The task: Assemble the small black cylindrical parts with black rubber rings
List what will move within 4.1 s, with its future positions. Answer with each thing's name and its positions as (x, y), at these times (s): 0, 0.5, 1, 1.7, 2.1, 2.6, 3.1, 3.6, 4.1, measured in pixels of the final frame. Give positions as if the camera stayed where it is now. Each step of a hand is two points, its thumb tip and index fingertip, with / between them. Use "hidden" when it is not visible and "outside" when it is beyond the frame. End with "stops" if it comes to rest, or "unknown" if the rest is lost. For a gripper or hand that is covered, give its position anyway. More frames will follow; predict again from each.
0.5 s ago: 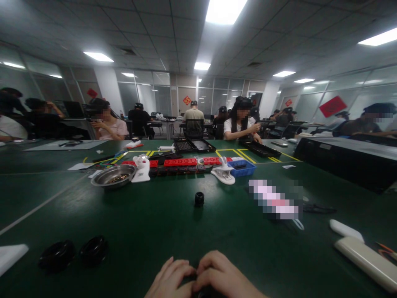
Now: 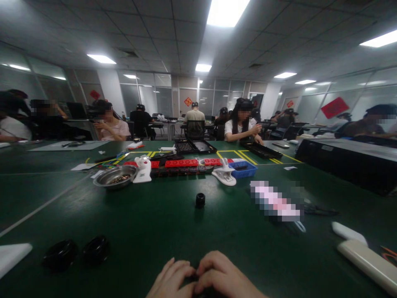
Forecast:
black cylindrical part with ring: (205, 295) (204, 297) outside (201, 297) outside outside (200, 289) stops
right hand: outside/(195, 295) outside/(194, 294) outside/(194, 295) outside/(189, 283) outside/(186, 294) outside/(188, 294) outside/(193, 276) outside/(195, 276) outside/(194, 269)

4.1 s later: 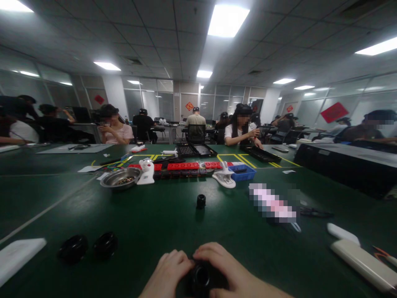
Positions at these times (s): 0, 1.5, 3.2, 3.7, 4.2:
right hand: outside/(196, 261) (207, 293)/(195, 255) unknown

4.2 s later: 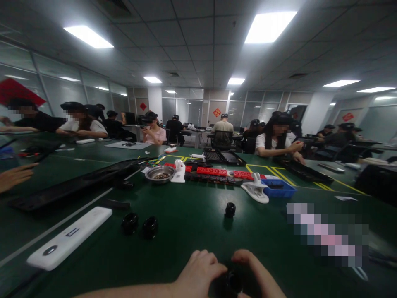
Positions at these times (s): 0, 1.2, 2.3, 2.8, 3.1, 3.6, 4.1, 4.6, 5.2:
right hand: (242, 297)/(232, 261) (239, 294)/(230, 273) outside/(227, 257) outside/(229, 255) (240, 296)/(231, 274) outside/(233, 274) (240, 294)/(233, 273) outside/(231, 274) outside/(228, 273)

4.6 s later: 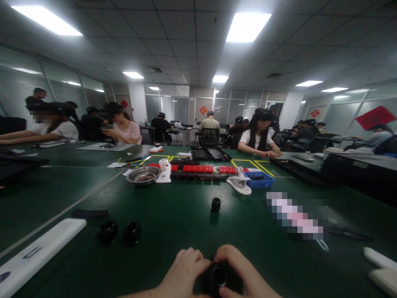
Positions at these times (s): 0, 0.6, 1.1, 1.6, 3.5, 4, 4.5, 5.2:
black cylindrical part with ring: (216, 276) (217, 277) (217, 276) (217, 278) (221, 267) (213, 273) (113, 268) (82, 269)
right hand: (222, 294)/(214, 268) (224, 292)/(211, 267) (225, 295)/(210, 265) outside/(208, 262) (219, 280)/(209, 251) (229, 268)/(220, 237) (227, 271)/(220, 241) (227, 230)/(223, 213)

